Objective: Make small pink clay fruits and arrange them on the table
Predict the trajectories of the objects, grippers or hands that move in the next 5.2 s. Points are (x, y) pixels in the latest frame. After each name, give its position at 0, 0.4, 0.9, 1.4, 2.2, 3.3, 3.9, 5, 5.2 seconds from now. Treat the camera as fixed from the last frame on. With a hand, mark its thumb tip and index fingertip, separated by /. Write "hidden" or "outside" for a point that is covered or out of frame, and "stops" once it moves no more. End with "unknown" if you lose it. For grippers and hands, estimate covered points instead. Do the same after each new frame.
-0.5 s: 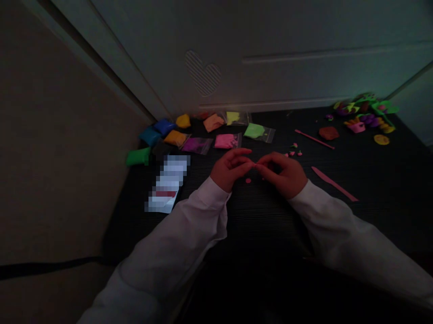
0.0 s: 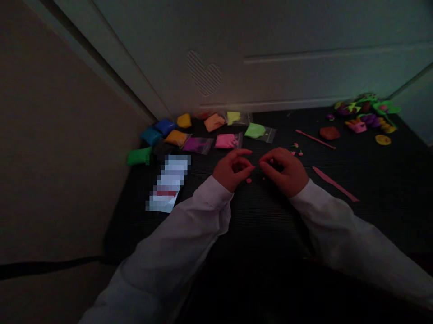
small pink clay ball: (254, 167) (252, 171) (251, 172) (251, 171) (246, 170) (243, 168) stops
left hand: (256, 169)/(252, 153) (251, 173)/(254, 159) (240, 172)/(254, 162) (244, 177)/(253, 172) (241, 173)/(253, 161) (239, 171)/(244, 167) (240, 168)/(243, 164) (243, 169)/(242, 165) (244, 170)/(244, 166)

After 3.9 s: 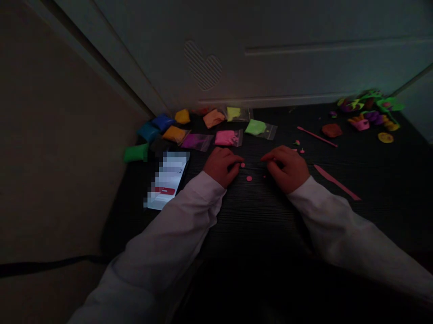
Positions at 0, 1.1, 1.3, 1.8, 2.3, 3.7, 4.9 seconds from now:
left hand: (239, 165)/(243, 161) (243, 167)/(242, 163) (244, 167)/(244, 163) (239, 169)/(244, 165) (238, 170)/(244, 165) (242, 179)/(246, 163) (239, 175)/(242, 165)

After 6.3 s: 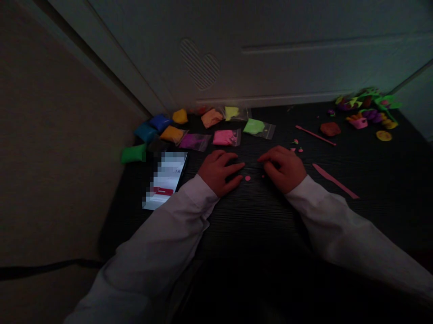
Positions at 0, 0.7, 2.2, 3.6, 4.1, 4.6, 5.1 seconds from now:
left hand: (240, 179)/(244, 165) (239, 176)/(242, 165) (238, 179)/(243, 165) (239, 166)/(240, 159) (243, 166)/(240, 160) (241, 154)/(241, 152) (234, 143)/(238, 146)
right hand: (267, 163)/(258, 162) (267, 162)/(259, 162) (266, 162)/(258, 162) (265, 163)/(257, 162) (264, 163)/(257, 162) (271, 167)/(266, 165) (257, 169)/(257, 167)

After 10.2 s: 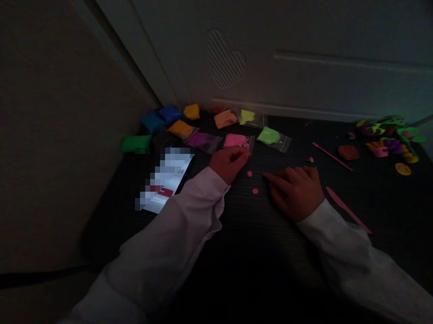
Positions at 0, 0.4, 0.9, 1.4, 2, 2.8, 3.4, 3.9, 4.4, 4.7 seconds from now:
left hand: (249, 153)/(251, 157) (248, 154)/(251, 157) (249, 154)/(251, 157) (257, 178)/(266, 173) (258, 180)/(266, 173) (259, 183)/(264, 176) (259, 184)/(264, 177) (259, 184)/(262, 178) (258, 180)/(265, 174) (258, 181)/(265, 174)
right hand: (272, 187)/(265, 175) (272, 187)/(265, 176) (272, 187)/(265, 176) (272, 186)/(266, 177) (274, 185)/(267, 175) (273, 184)/(266, 175) (273, 183)/(265, 173) (272, 183)/(264, 173) (274, 182)/(267, 174) (277, 179)/(272, 172)

